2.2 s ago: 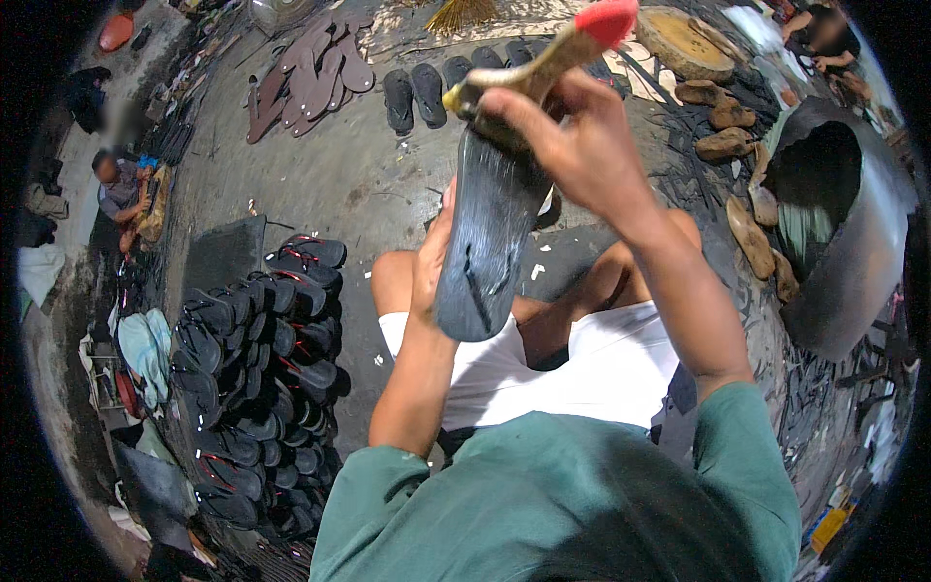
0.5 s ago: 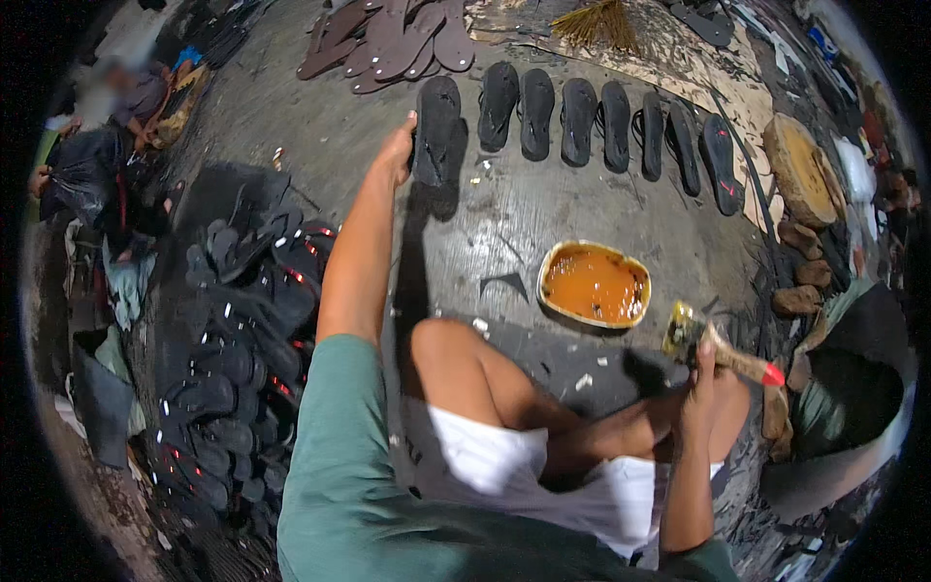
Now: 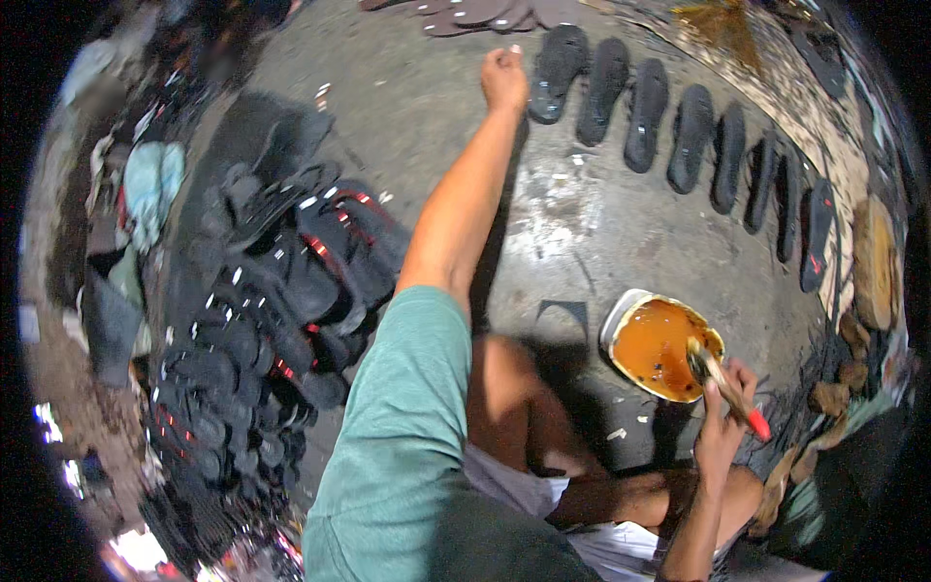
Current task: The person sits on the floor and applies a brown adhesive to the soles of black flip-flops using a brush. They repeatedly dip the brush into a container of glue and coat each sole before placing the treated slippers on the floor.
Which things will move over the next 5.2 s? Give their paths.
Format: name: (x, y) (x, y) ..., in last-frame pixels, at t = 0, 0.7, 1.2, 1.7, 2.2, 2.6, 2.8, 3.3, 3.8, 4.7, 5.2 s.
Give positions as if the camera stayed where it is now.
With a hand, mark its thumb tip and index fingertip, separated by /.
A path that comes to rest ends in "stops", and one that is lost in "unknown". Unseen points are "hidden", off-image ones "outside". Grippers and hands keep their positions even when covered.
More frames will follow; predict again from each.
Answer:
red-tipped wooden glue brush: (726, 387) (704, 400) (695, 403) (786, 529) outside outside outside outside outside outside outside
black flip-flop: hidden (233, 187) (486, 414) (507, 459) (591, 533) (584, 531) (621, 557) (644, 538) (651, 528) (650, 528) (545, 269)
left hand: (513, 51)/(497, 53) (253, 223)/(237, 201) (478, 458)/(476, 429) (498, 448)/(528, 425) (562, 538)/(619, 524) (544, 559)/(603, 530) (562, 577)/(639, 581) (616, 562)/(686, 573) (628, 556)/(690, 541) (598, 551)/(675, 562) (518, 236)/(571, 242)
right hand: (711, 385)/(721, 368) (688, 406)/(696, 398) (693, 405)/(695, 396) (781, 540)/(777, 501) outside outside outside outside outside outside (590, 573)/(600, 562)

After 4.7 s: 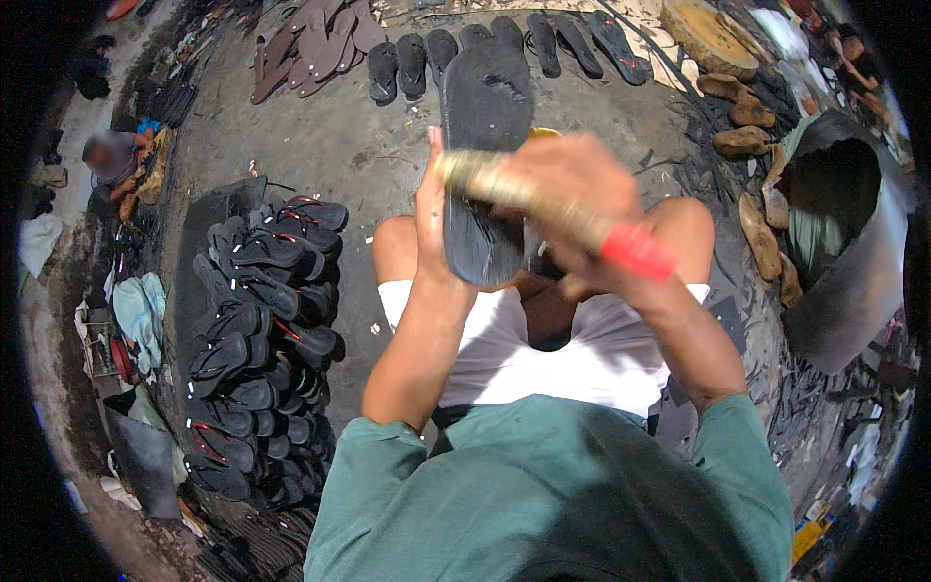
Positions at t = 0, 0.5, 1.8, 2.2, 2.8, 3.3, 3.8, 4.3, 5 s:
red-tipped wooden glue brush: (550, 211) (528, 258) (567, 136) (569, 180) (579, 157) (561, 188) (567, 219) (612, 263) (679, 81)
black flip-flop: (486, 163) (397, 140) (355, 89) stops
black flip-flop: hidden hidden (261, 252) (309, 213) (396, 255) (498, 237) (463, 199) (488, 174) (499, 214)
left hand: (412, 144)/(474, 130) (369, 126)/(396, 116) (286, 248)/(259, 257) (303, 253)/(297, 242) (407, 271)/(401, 247) (448, 229)/(495, 223) (420, 224)/(459, 202) (421, 157)/(483, 137) (426, 218)/(469, 199)
right hand: (514, 242)/(500, 188) (509, 253)/(501, 231) (549, 146)/(560, 147) (556, 184)/(573, 192) (566, 152)/(556, 161) (528, 205)/(523, 169) (537, 229)/(529, 204) (538, 285)/(527, 250) (619, 86)/(620, 62)

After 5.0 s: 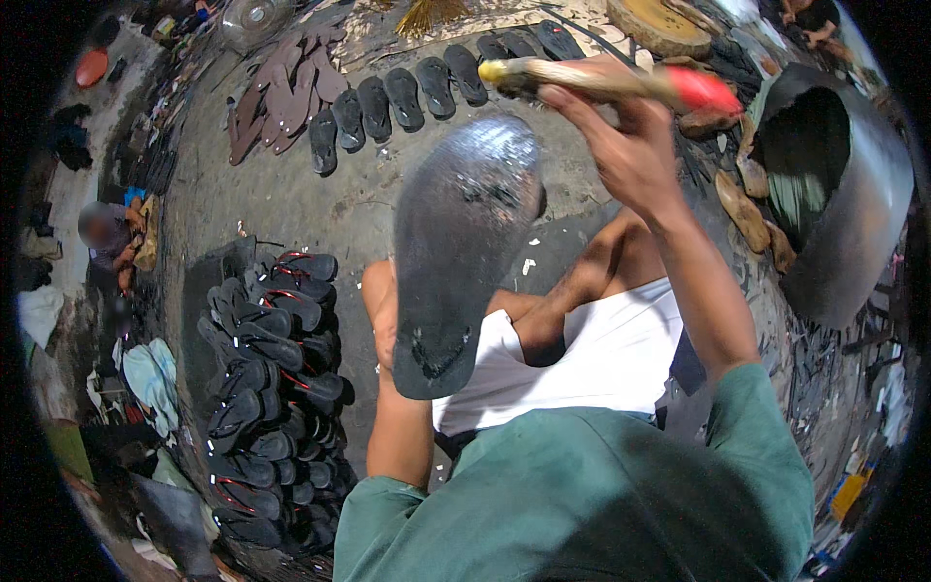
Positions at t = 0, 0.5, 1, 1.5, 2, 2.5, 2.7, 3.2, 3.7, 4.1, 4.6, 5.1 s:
red-tipped wooden glue brush: (599, 81) (581, 308) (623, 204) (749, 211) (638, 139) (561, 173) (606, 148) (536, 149) (511, 191) (521, 219) (532, 192) (506, 250)
black flip-flop: (458, 250) (469, 171) (577, 106) (604, 57) (611, 66) stops
black flip-flop: hidden hidden hidden hidden hidden hidden hidden (242, 524) (235, 507) (400, 360) (391, 345) (473, 271)
left hand: (394, 265)/(432, 240) (417, 192)/(461, 169) (547, 75)/(579, 82) (584, 56)/(598, 65) (461, 109)/(463, 124) (428, 196)/(441, 198) (289, 279)/(288, 274) (240, 523)/(239, 546) (239, 502)/(235, 496) (393, 380)/(382, 367) (388, 350)/(396, 328) (432, 276)/(469, 251)
right hand: (541, 104)/(538, 80) (543, 303)/(525, 277) (610, 201)/(607, 166) (741, 212)/(739, 206) (622, 148)/(619, 142) (553, 164)/(543, 172) (594, 144)/(584, 147) (513, 157)/(520, 153) (506, 194)/(518, 176) (531, 224)/(529, 214) (521, 194)/(518, 195) (485, 266)/(469, 243)

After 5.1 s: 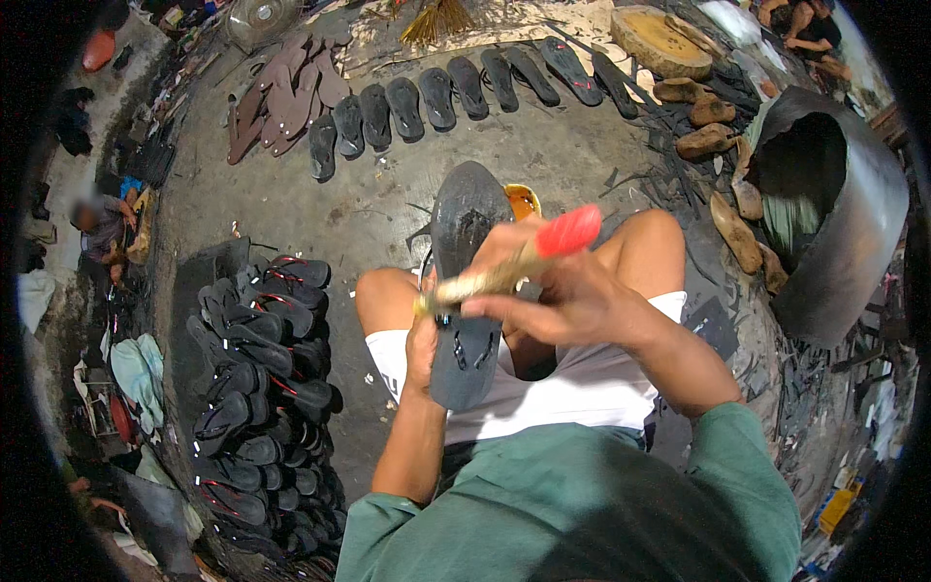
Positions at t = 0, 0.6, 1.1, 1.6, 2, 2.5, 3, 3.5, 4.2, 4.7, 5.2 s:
red-tipped wooden glue brush: (505, 268) (544, 290) (526, 413) (568, 93) (538, 359) (613, 263) (774, 244) (601, 151) (540, 196) (541, 218) (566, 138)
black flip-flop: (468, 285) (440, 239) (454, 231) (476, 283) (443, 231) (496, 154) (639, 158) hidden hidden hidden hidden
black flip-flop with red straps: (233, 502) (233, 502) (233, 502) (233, 502) (233, 502) (233, 502) hidden hidden (232, 515) (385, 351) (376, 319)
left hand: (428, 288)/(465, 264) (383, 244)/(433, 223) (399, 221)/(455, 202) (418, 282)/(461, 252) (394, 231)/(444, 215) (487, 134)/(523, 129) (623, 123)/(628, 138) (497, 131)/(498, 137) (225, 519)/(223, 525) (379, 370)/(358, 360) (351, 331)/(374, 304)
right hand: (484, 282)/(469, 259) (502, 313)/(496, 288) (491, 383)/(465, 359) (530, 132)/(521, 105) (521, 338)/(499, 319) (572, 259)/(573, 228) (759, 240)/(768, 237) (591, 157)/(594, 158) (530, 203)/(542, 201) (531, 214)/(545, 221) (560, 130)/(530, 131)

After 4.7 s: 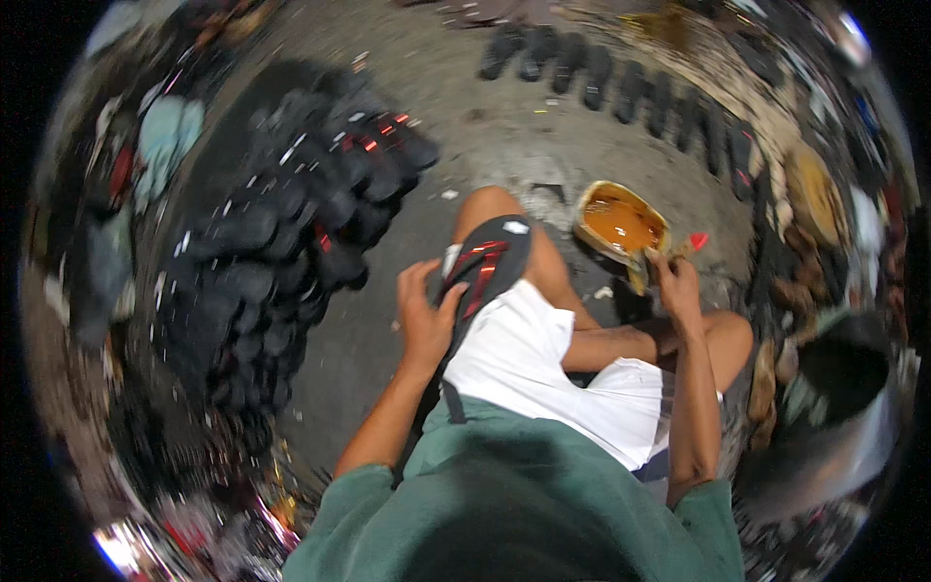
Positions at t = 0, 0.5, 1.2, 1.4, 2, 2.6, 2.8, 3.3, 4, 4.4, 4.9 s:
red-tipped wooden glue brush: (663, 259) (776, 244) (732, 238) (739, 255) (757, 263) (773, 269) (775, 267) (735, 288) (679, 361) (641, 400) (800, 242)
black flip-flop with red straps: (482, 276) (532, 249) (672, 261) (683, 273) (700, 279) (717, 274) (721, 277) (706, 249) (680, 259) (651, 235) (659, 264)
left hand: (450, 286)/(436, 263) (469, 236)/(503, 226) (634, 325)/(628, 311) (635, 335)/(636, 318) (647, 350)/(650, 323) (642, 338)/(650, 311) (625, 304)/(646, 295) (657, 249)/(692, 237) (621, 214)/(672, 220) (613, 190)/(654, 193) (580, 238)/(622, 230)
right hand: (662, 251)/(662, 263) (781, 238)/(757, 215) (732, 232)/(709, 221) (751, 247)/(725, 233) (769, 257)/(745, 241) (787, 267)/(770, 242) (788, 264)/(768, 235) (751, 280)/(724, 255) (660, 345)/(670, 317) (637, 368)/(637, 344) (776, 220)/(759, 202)

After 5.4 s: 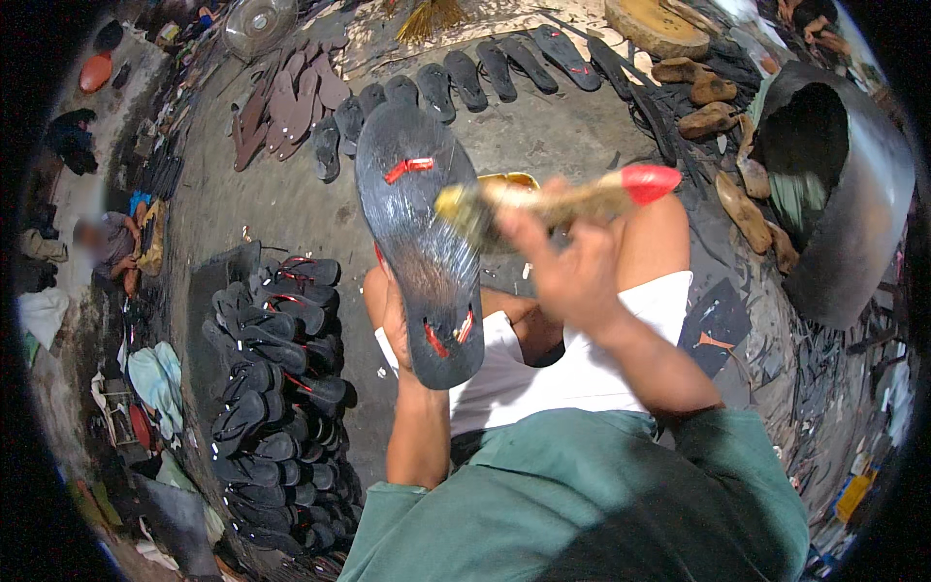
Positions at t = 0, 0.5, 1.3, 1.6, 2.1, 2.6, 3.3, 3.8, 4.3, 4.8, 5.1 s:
red-tipped wooden glue brush: (553, 204) (537, 336) (537, 206) (518, 325) (567, 48) (646, 223) (678, 144) (513, 185) (548, 198) (541, 191) (528, 197)
black flip-flop with red straps: (423, 243) (409, 234) (457, 212) (439, 209) (461, 238) (491, 124) (622, 126) stops
black flip-flop: hidden hidden hidden hidden hidden hidden hidden hidden (249, 476) (237, 488) (262, 407)
left hand: (380, 282)/(410, 246) (363, 255)/(406, 230) (395, 210)/(441, 185) (396, 207)/(440, 181) (418, 243)/(441, 220) (465, 115)/(492, 115) (570, 120)/(575, 129) (413, 205)/(430, 218) (243, 459)/(238, 473) (235, 505)/(234, 509) (284, 448)/(267, 439)
right hand: (503, 222)/(509, 198) (496, 325)/(472, 310) (489, 299)/(462, 267) (491, 351)/(472, 325) (513, 91)/(497, 67) (620, 244)/(619, 214) (671, 146)/(661, 152) (506, 197)/(520, 180) (540, 206)/(553, 195) (520, 204)/(531, 200) (519, 214)/(543, 214)

